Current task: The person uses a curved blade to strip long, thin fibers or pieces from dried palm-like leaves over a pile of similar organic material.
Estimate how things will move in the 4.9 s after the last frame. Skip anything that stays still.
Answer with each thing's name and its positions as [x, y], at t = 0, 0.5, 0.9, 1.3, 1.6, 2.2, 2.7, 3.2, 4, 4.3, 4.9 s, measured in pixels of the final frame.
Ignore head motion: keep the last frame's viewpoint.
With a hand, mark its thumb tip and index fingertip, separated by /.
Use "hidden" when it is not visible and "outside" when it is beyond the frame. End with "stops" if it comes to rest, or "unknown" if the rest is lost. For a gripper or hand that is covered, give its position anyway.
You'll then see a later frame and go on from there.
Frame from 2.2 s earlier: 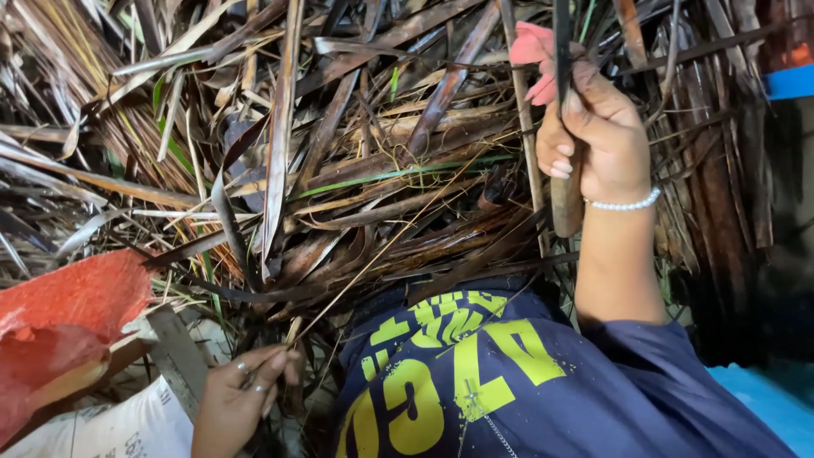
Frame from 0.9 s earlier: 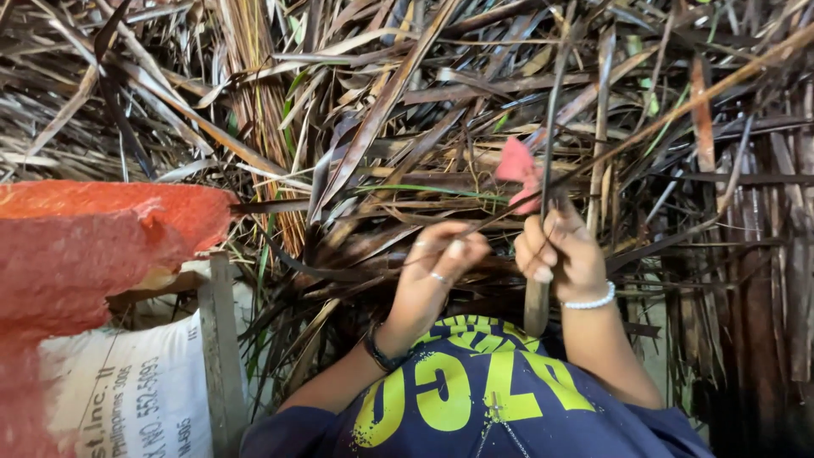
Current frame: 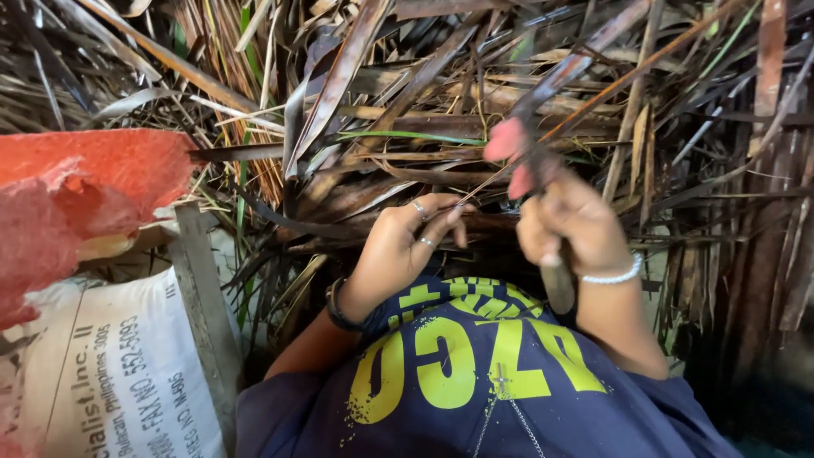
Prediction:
curved knife with wooden handle: [537, 178] [565, 159] [480, 205] [473, 217] [564, 152] [458, 223] [476, 210] [564, 144] [576, 149] [514, 178] [500, 189]
thin tan palm midrib: [598, 102] [590, 128] [517, 156] [508, 178] [521, 179] [538, 143] [544, 144] [528, 155] [527, 162] [547, 152] [546, 148]
left hand: [460, 216]/[469, 206] [429, 221]/[442, 231] [440, 228]/[450, 250] [435, 243]/[436, 266] [401, 263]/[400, 289] [453, 225]/[458, 241] [441, 232]/[450, 243] [388, 245]/[399, 259] [399, 241]/[406, 265] [396, 242]/[402, 265] [403, 241]/[411, 253]
right hand: [548, 201]/[538, 183] [566, 180]/[551, 160] [503, 215]/[483, 202] [496, 224]/[473, 213] [564, 169]/[550, 151] [476, 239]/[459, 238] [487, 227]/[480, 237] [565, 169]/[557, 150] [581, 159]/[569, 164] [529, 191]/[518, 197] [509, 212]/[503, 208]

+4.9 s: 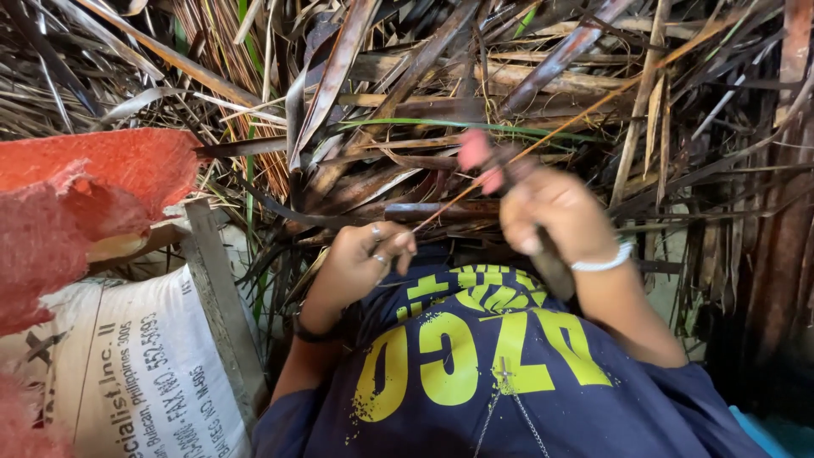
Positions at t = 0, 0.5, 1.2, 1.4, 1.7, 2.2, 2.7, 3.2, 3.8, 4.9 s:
curved knife with wooden handle: [506, 178] [539, 163] [717, 116] [659, 144] [493, 184] [529, 170] [614, 121] [755, 138] [453, 216] [526, 161]
thin tan palm midrib: [553, 134] [546, 134] [522, 168] [463, 154] [531, 135] [538, 134] [531, 144] [442, 165] [521, 118] [540, 127]
left hand: [407, 235]/[416, 248] [390, 241]/[398, 259] [346, 250]/[356, 269] [354, 243]/[366, 256] [383, 236]/[396, 238] [372, 237]/[385, 238] [350, 249]/[353, 273] [308, 248]/[323, 266] [423, 219]/[425, 245] [424, 228]/[437, 235]
right hand: [516, 202]/[510, 199] [533, 187]/[534, 194] [726, 93]/[732, 126] [676, 112]/[649, 178] [505, 197]/[481, 174] [533, 168]/[509, 153] [610, 132]/[594, 144] outside/[775, 138] [469, 226]/[444, 216] [534, 177]/[526, 172]

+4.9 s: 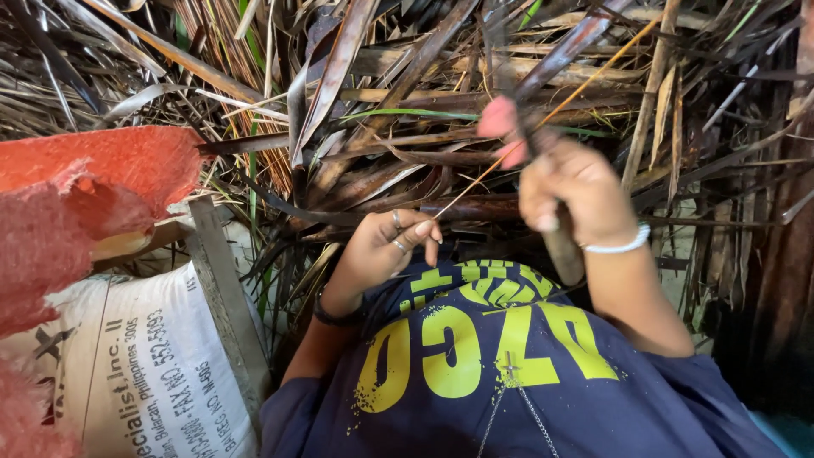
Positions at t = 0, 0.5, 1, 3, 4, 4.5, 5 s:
curved knife with wooden handle: [532, 153] [576, 143] [732, 183] [723, 159] [520, 159] [499, 161] [492, 179]
thin tan palm midrib: [547, 118] [581, 109] outside hidden hidden hidden hidden
long dried palm leaf: [336, 70] [336, 70] [336, 70] [336, 70] [318, 23] [308, 12] outside
left hand: [428, 222]/[441, 230] [409, 228]/[416, 223] outside [219, 122]/[210, 96] [307, 103]/[315, 103] [343, 120]/[334, 100] [360, 134]/[363, 107]
right hand: [540, 169]/[532, 165] [563, 159]/[586, 199] [767, 165]/[761, 70] [766, 137]/[747, 142] [531, 165]/[500, 155] [510, 171]/[482, 166] [504, 192]/[476, 170]

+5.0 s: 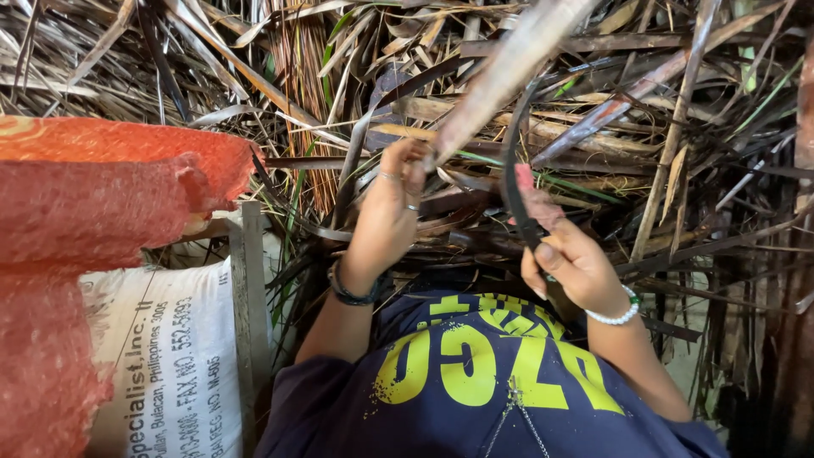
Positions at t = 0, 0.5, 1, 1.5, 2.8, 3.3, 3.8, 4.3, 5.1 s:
curved knife with wooden handle: [528, 229] [503, 212] [575, 205] [575, 201] [479, 221] [486, 236] [486, 247] [474, 251] [668, 132]
long dried palm leaf: [509, 70] [641, 119] [581, 125] [566, 133] [634, 145] [650, 225] [643, 170] [628, 160] [610, 143]
reddish-brown palm leaf strip: hidden hidden hidden [625, 115] [609, 85] stops
left hand: [418, 172]/[426, 150] [480, 207]/[486, 204] [481, 211]/[492, 224] [488, 215]/[493, 237] [474, 219]/[496, 200] [487, 236]/[491, 250] [474, 253]/[460, 270] [466, 262]/[449, 271] [406, 224]/[412, 230]
right hand: [538, 241]/[513, 219] [515, 221]/[490, 193] [541, 228]/[539, 202] [525, 214]/[559, 179] [494, 230]/[492, 268] [506, 250]/[523, 295] [521, 271]/[509, 282] [512, 275]/[488, 275] [670, 137]/[656, 150]

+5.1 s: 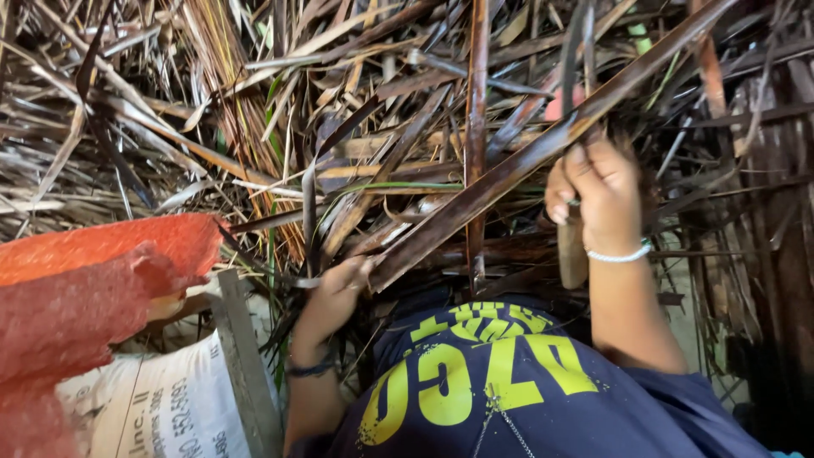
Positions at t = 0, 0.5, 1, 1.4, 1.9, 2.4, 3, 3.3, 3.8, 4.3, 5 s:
curved knife with wooden handle: [568, 140] [479, 144] [550, 128] [619, 116] [788, 145] [703, 150] [649, 184] [691, 180] [498, 204] [526, 203] [632, 157]
long dried palm leaf: [541, 150] [558, 67] [565, 108] [556, 133] [218, 155] [456, 53] [591, 169] [592, 166] [631, 117] [633, 125] [543, 175]
left hand: [368, 271]/[375, 276] [478, 223]/[457, 177] [380, 240]/[385, 225] [320, 269]/[339, 238] [238, 281]/[239, 269] [391, 168]/[394, 157] [433, 220]/[430, 200] [397, 218]/[391, 211] [466, 234]/[470, 225] [483, 245]/[478, 236] [434, 228]/[426, 216]
right hand: [572, 144]/[564, 157] [502, 173]/[493, 185] [558, 134]/[549, 145] [621, 121]/[610, 107] outside [704, 160]/[733, 112] [677, 173]/[633, 192] [748, 165]/[679, 213] [507, 216]/[484, 215] [512, 217]/[520, 166] [606, 170]/[596, 186]

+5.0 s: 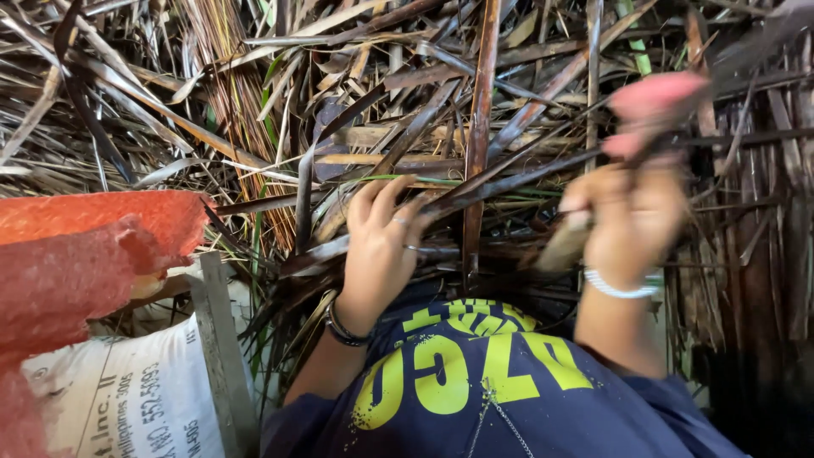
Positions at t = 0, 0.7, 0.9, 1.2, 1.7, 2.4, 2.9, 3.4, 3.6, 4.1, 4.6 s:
curved knife with wooden handle: [636, 159] [486, 207] [462, 228] [477, 218] [470, 236] [501, 204] [617, 172] [495, 200] [501, 206] [572, 177] [662, 177]
long dried palm leaf: [547, 172] [566, 99] [614, 162] [597, 152] [586, 161] [560, 168] [492, 186] [579, 160] [590, 162] [493, 187] [226, 247]
left hand: [432, 218]/[426, 206] [452, 221]/[462, 222] [458, 225]/[466, 220] [459, 229]/[461, 217] [450, 234]/[463, 248] [430, 245]/[439, 234] [296, 279]/[309, 270] [468, 230]/[464, 203] [448, 239]/[453, 232] [334, 268]/[341, 263] [245, 241]/[250, 241]
right hand: [610, 169]/[598, 186] [496, 232]/[478, 239] [474, 244]/[469, 277] [483, 232]/[464, 204] [484, 248]/[464, 226] [508, 220]/[503, 233] [619, 162]/[618, 134] [507, 215]/[495, 213] [514, 219]/[502, 212] [576, 178]/[564, 157] [657, 164]/[668, 143]

